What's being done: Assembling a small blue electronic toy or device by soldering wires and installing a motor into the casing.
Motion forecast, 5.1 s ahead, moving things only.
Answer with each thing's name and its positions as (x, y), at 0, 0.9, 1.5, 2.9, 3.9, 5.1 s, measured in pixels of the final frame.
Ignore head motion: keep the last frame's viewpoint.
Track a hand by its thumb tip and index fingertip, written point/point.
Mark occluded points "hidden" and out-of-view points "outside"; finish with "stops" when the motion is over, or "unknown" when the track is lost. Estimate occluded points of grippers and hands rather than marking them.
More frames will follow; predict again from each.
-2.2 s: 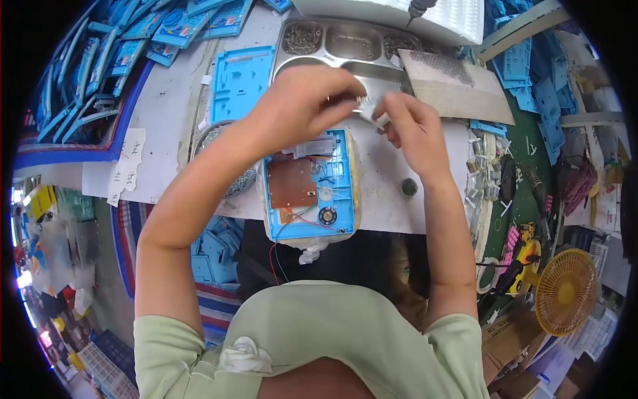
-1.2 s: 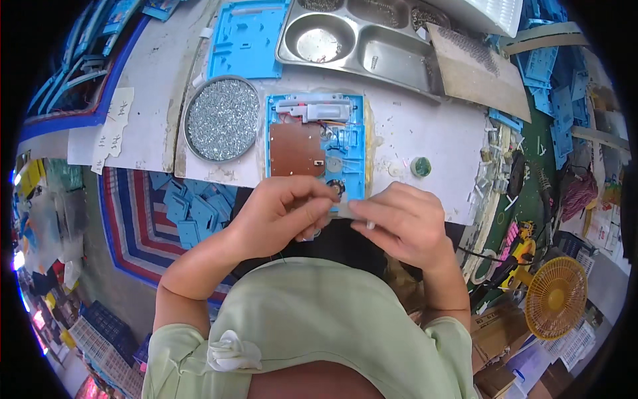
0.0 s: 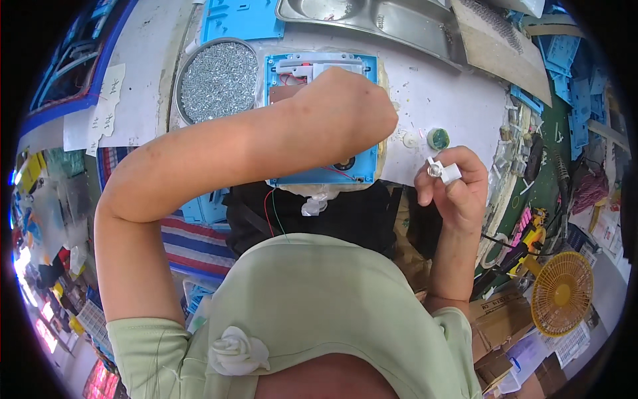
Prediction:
white plastic slider piece: (446, 173) (359, 131) (345, 130) (360, 133) stops
small metal motor: hidden hidden hidden (496, 143) (439, 137) (368, 173)
left hand: (344, 130)/(352, 121) (331, 119)/(332, 115) (326, 121)/(322, 119) outside (350, 137)/(358, 126) (341, 174)/(342, 164)
right hand: (455, 189)/(431, 158) (378, 142)/(374, 123) (360, 147)/(360, 130) (499, 162)/(503, 154) (447, 148)/(440, 122) (360, 187)/(372, 150)

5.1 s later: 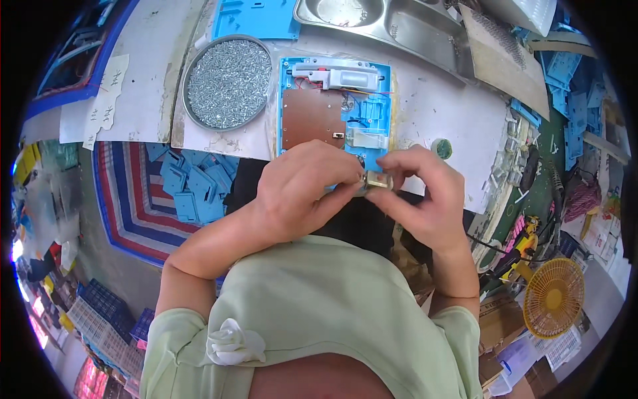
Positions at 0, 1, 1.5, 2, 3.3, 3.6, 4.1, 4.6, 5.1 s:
small metal motor: (378, 181) (426, 126) (375, 112) stops
black-handled soldering iron: (557, 192) (557, 192) hidden hidden hidden hidden hidden (556, 210) (545, 235)
left hand: (352, 180)/(356, 171) (354, 146)/(367, 130) (329, 155)/(334, 140) (334, 143)/(347, 126) (297, 122)/(299, 93) (360, 103)/(372, 80) (362, 102)/(363, 97) (362, 119)/(366, 112) (361, 121)/(363, 112)
right hand: (369, 193)/(384, 159) (422, 138)/(429, 118) (378, 123)/(382, 103) (389, 121)/(388, 105) (373, 104)/(379, 97) (377, 103)/(384, 93) (403, 120)/(411, 116) (552, 228)/(549, 223) (541, 248)/(542, 243)

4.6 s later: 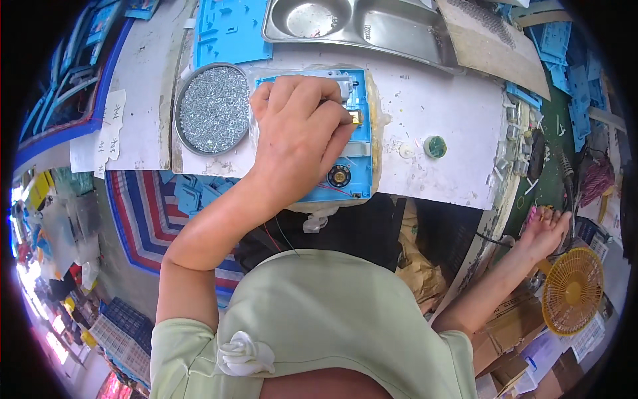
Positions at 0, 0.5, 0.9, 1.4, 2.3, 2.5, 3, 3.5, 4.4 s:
black-handled soldering iron: (569, 195) (558, 222) (421, 175) (415, 171) (416, 174) (414, 173) (420, 172) (430, 168) (426, 157)
right hand: (566, 215)/(563, 210) (554, 239)/(555, 233) (412, 193)/(429, 177) (406, 188)/(423, 172) (406, 189)/(422, 174) (405, 188)/(420, 174) (412, 190)/(429, 176) (420, 185)/(438, 171) (413, 174)/(432, 158)

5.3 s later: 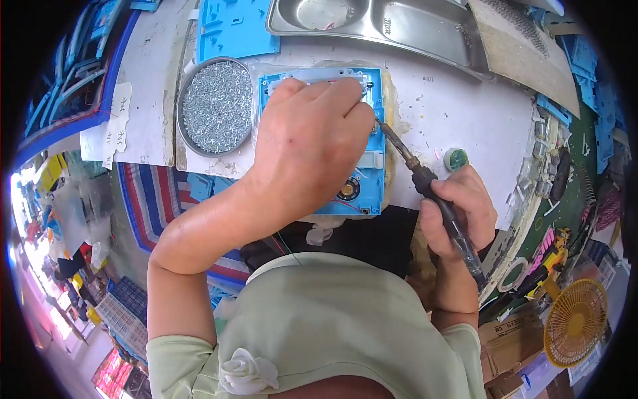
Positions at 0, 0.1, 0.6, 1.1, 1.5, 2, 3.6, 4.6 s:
black-handled soldering iron: (435, 198) (434, 197) (439, 198) (444, 197) (446, 198) (454, 190) (436, 130) (399, 177)
left hand: (352, 129)/(353, 125) (353, 128)/(356, 123) (346, 135)/(348, 134) (345, 134)/(348, 132) (352, 127)/(356, 123) (266, 137)/(270, 124) (319, 115)/(311, 112) (316, 113)/(307, 109)
right hand: (420, 196)/(439, 180) (421, 197)/(438, 181) (425, 199)/(444, 186) (430, 198)/(450, 186) (432, 197)/(452, 185) (442, 194)/(463, 180) (419, 147)/(441, 109) (387, 178)/(385, 157)

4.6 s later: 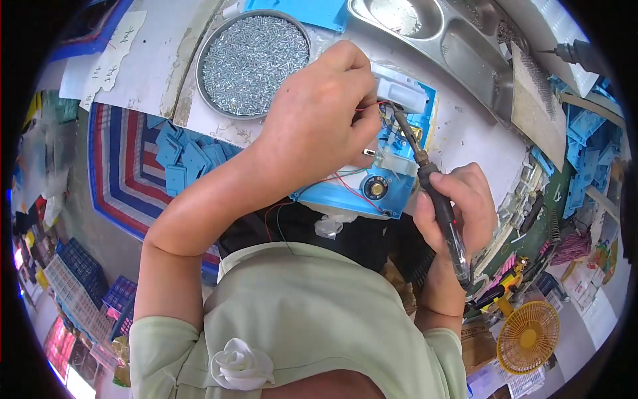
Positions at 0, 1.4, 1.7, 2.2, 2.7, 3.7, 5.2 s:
black-handled soldering iron: (435, 190) (439, 183) (443, 182) (456, 199) (473, 211) (433, 149) (442, 232)
thin red wire: (377, 104) (375, 104) (376, 104) (376, 102) (369, 99) (353, 91) (353, 91)
left hand: (367, 106)/(361, 100) (369, 105)/(363, 99) (370, 106)/(363, 99) (370, 105)/(363, 100) (375, 154)/(376, 141) (387, 148)/(384, 142) (372, 168)/(370, 161)
right hand: (418, 187)/(434, 170) (424, 182)/(442, 162) (425, 180)/(445, 161) (440, 200)/(464, 181) (461, 218)/(486, 197) (406, 151)/(438, 119) (433, 235)/(443, 217)

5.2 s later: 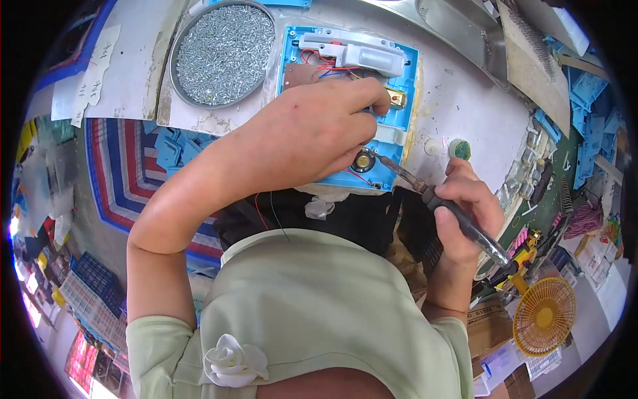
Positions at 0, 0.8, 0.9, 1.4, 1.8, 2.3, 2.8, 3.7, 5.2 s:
black-handled soldering iron: (442, 204) (454, 209) (455, 210) (445, 210) (442, 209) (443, 210) (448, 211) (557, 266) hidden
left hand: (357, 141)/(353, 133) (357, 146)/(356, 136) (358, 146)/(356, 136) (348, 154)/(353, 139) (348, 156)/(352, 144) (347, 155)/(353, 143) (345, 152)/(349, 141) (299, 142)/(332, 131) (365, 115)/(385, 96)
right hand: (432, 209)/(442, 188) (446, 214)/(457, 193) (448, 215)/(459, 193) (437, 216)/(447, 192) (429, 210)/(438, 187) (432, 209)/(443, 187) (439, 213)/(451, 190) (560, 269)/(565, 264) (409, 101)/(424, 107)

